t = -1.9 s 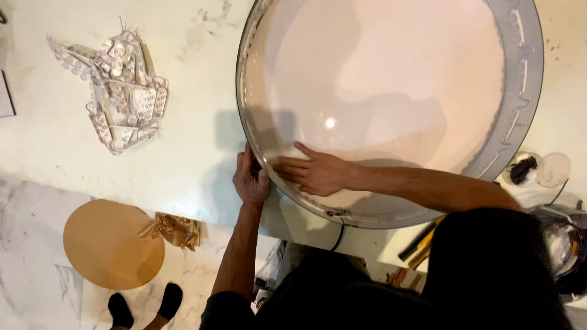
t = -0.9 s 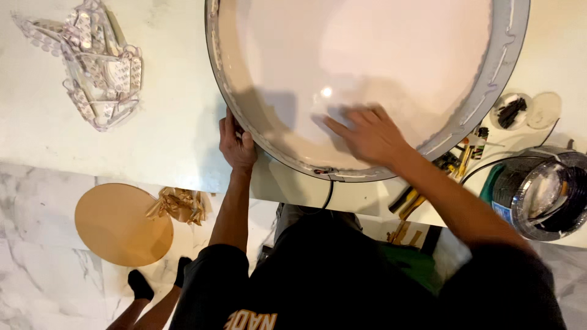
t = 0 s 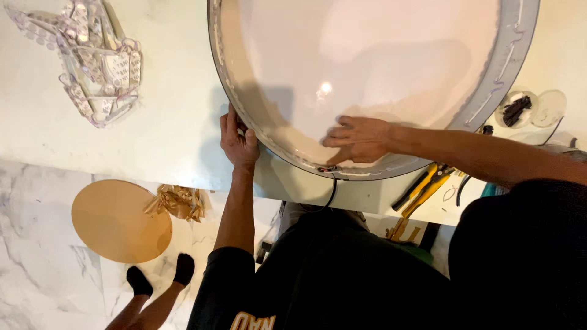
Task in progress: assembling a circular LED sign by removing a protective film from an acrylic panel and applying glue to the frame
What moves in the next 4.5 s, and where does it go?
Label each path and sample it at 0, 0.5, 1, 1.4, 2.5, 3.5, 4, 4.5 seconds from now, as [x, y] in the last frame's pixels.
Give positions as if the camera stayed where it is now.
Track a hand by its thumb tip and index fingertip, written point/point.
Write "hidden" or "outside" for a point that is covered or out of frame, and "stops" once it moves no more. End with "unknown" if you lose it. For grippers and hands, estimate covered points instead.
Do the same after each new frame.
right hand: [347, 158]/[330, 161] [411, 227]/[407, 229] [325, 162]/[349, 147] [339, 163]/[362, 148] [379, 154]/[388, 156] [420, 244]/[420, 240] [384, 149]/[398, 154] [376, 151]/[403, 137]

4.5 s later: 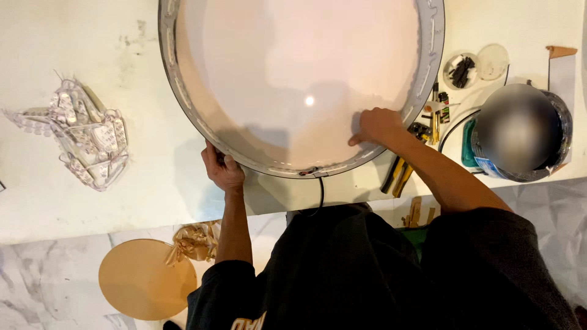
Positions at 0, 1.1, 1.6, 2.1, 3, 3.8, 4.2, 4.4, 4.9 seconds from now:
left hand: [229, 155]/[207, 136] [230, 156]/[209, 136] [228, 155]/[209, 136] [231, 156]/[213, 137] [229, 155]/[210, 135] [253, 133]/[225, 109] [295, 35]/[263, 4] outside outside
right hand: [347, 144]/[369, 125] [339, 150]/[358, 130] [417, 182]/[412, 182] [351, 148]/[368, 129] [394, 134]/[384, 135] [404, 123]/[411, 110] [406, 104]/[436, 88] stops

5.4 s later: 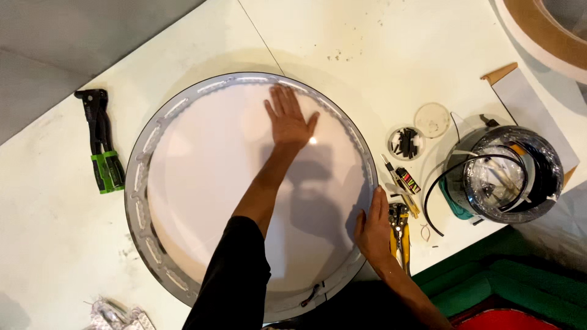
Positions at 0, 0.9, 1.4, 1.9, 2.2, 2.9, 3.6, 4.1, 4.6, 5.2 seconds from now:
left hand: [319, 116]/[290, 90] [364, 233]/[370, 203] [354, 255]/[358, 241] [338, 271]/[349, 259] [339, 275]/[334, 276] [360, 319]/[394, 312] [353, 301]/[355, 294] [332, 234]/[351, 225] [348, 270]/[343, 269] [322, 260]/[327, 231]
right hand: [363, 211]/[378, 187] [365, 209]/[381, 188] [368, 210]/[382, 187] [368, 211]/[381, 188] [370, 212]/[383, 191] [399, 309]/[392, 284] [404, 279]/[401, 262] [401, 270]/[398, 252] [392, 264]/[389, 251] [404, 257]/[395, 252]

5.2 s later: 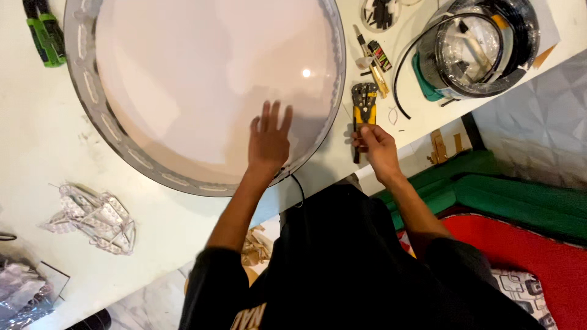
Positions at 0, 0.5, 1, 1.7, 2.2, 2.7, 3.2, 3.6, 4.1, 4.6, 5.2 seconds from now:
left hand: [285, 138]/[290, 108] [286, 155]/[311, 140] [286, 161]/[311, 146] [269, 158]/[272, 158] [349, 214]/[361, 193] [289, 204]/[291, 215] [246, 191]/[267, 199] [246, 189]/[258, 198] [245, 189]/[257, 201] [225, 197]/[237, 204] [195, 211]/[221, 211]
right hand: [364, 128]/[357, 126] [339, 127]/[341, 111] [318, 108]/[322, 87] [318, 110]/[320, 89] [352, 157]/[346, 161] [283, 152]/[297, 134] [284, 163]/[299, 143] [286, 158]/[299, 137] [308, 138]/[312, 139] [359, 163]/[358, 158] [338, 158]/[345, 157]

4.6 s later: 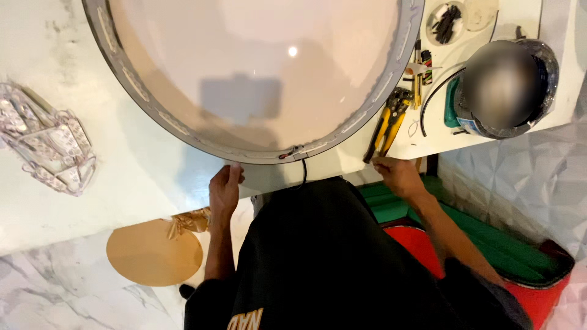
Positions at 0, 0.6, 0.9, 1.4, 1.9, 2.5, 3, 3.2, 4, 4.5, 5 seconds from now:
left hand: [236, 162]/[243, 172] [196, 168]/[223, 175] [177, 141]/[151, 139] [175, 112]/[138, 116] [173, 109]/[141, 113] [174, 107]/[146, 113] [170, 107]/[143, 114] [170, 107]/[144, 112] [167, 105]/[138, 108] stops
right hand: [375, 166]/[374, 160] [360, 156]/[366, 157] [335, 122]/[345, 104] [310, 43]/[353, 30] [268, 86]/[303, 49] [303, 2]/outside [244, 120]/[244, 77] outside outside [246, 36]/outside outside

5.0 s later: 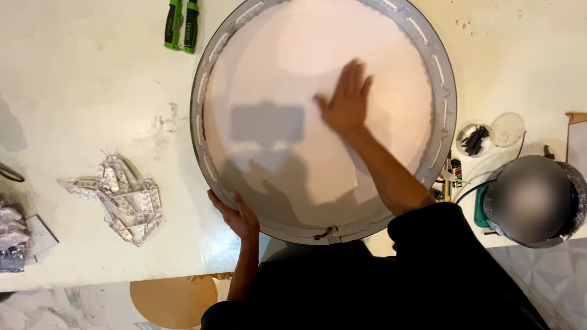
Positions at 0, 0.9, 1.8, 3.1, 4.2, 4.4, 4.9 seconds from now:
left hand: [232, 194]/[208, 192] [232, 192]/[208, 192] [232, 194]/[208, 194] [229, 201]/[205, 199] [260, 217]/[221, 211] [381, 283]/[377, 241] outside/[444, 312]
right hand: [315, 95]/[348, 66] [263, 112]/[272, 70] [320, 223]/[312, 215] [256, 213]/[250, 201] [387, 229]/[380, 245] [390, 246]/[390, 267] [456, 284]/[413, 260]

